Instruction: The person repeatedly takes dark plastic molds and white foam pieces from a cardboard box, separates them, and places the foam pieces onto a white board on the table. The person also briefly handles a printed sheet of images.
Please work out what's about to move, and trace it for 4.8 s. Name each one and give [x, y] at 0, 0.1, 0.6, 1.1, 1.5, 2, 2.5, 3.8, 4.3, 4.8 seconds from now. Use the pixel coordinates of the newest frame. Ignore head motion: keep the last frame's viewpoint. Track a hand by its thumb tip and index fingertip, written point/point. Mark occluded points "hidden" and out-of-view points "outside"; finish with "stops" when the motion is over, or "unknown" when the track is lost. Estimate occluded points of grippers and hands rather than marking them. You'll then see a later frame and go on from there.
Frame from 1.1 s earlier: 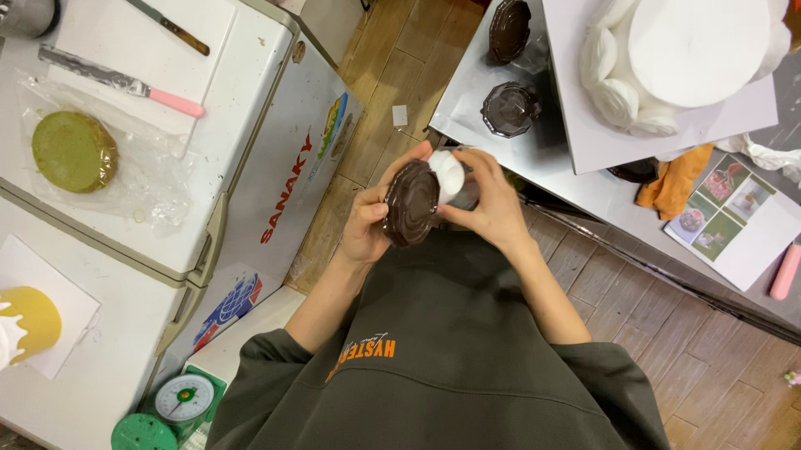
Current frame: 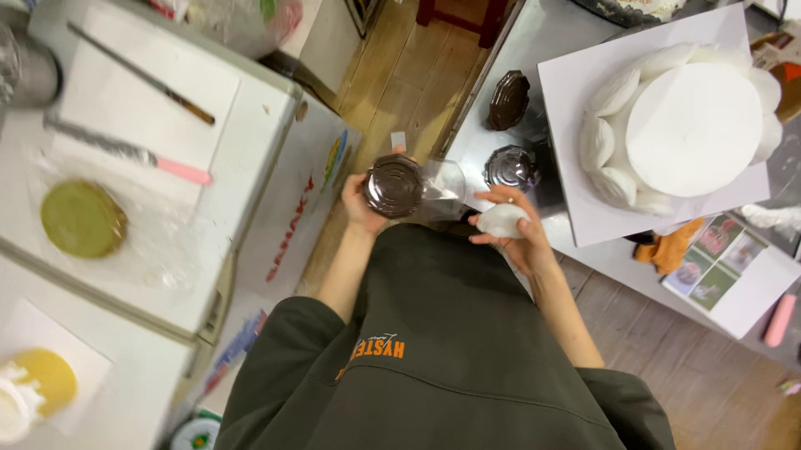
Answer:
dark plastic mold with clear lid: [396, 186] [405, 179] [441, 151] [496, 165] [521, 177] stops
round white foam piece: [503, 221] [480, 223] [456, 227] [521, 286] [651, 313] [678, 255] [659, 240] [663, 220] stops
white board with round white cake form: [682, 129] [682, 129] [682, 129] [682, 129] [687, 150] [687, 165] [684, 169] [714, 164] stops
left hand: [363, 171]/[403, 147] [375, 159]/[416, 142] [431, 138]/[440, 150] [480, 166]/[483, 146] [542, 182]/[563, 161] [531, 210]/[550, 192] [518, 200]/[543, 179] [484, 189]/[479, 149] [451, 229]/[446, 204] [481, 269]/[475, 249]
right hand: [525, 218]/[495, 180] [501, 222]/[476, 184] [462, 226]/[468, 201] [518, 281]/[517, 264] [621, 303]/[651, 289] [635, 227]/[673, 216] [622, 209]/[656, 209] [694, 285]/[730, 296] unknown

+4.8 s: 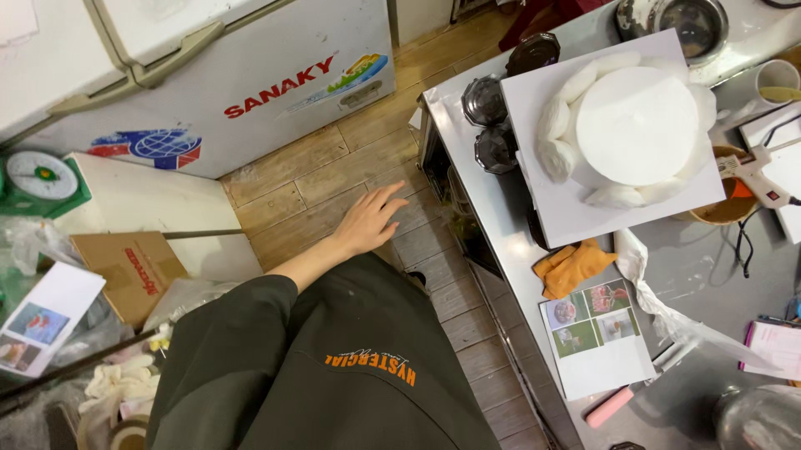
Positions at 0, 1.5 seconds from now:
left hand: [396, 224]/[404, 203] [412, 347]/[453, 340]

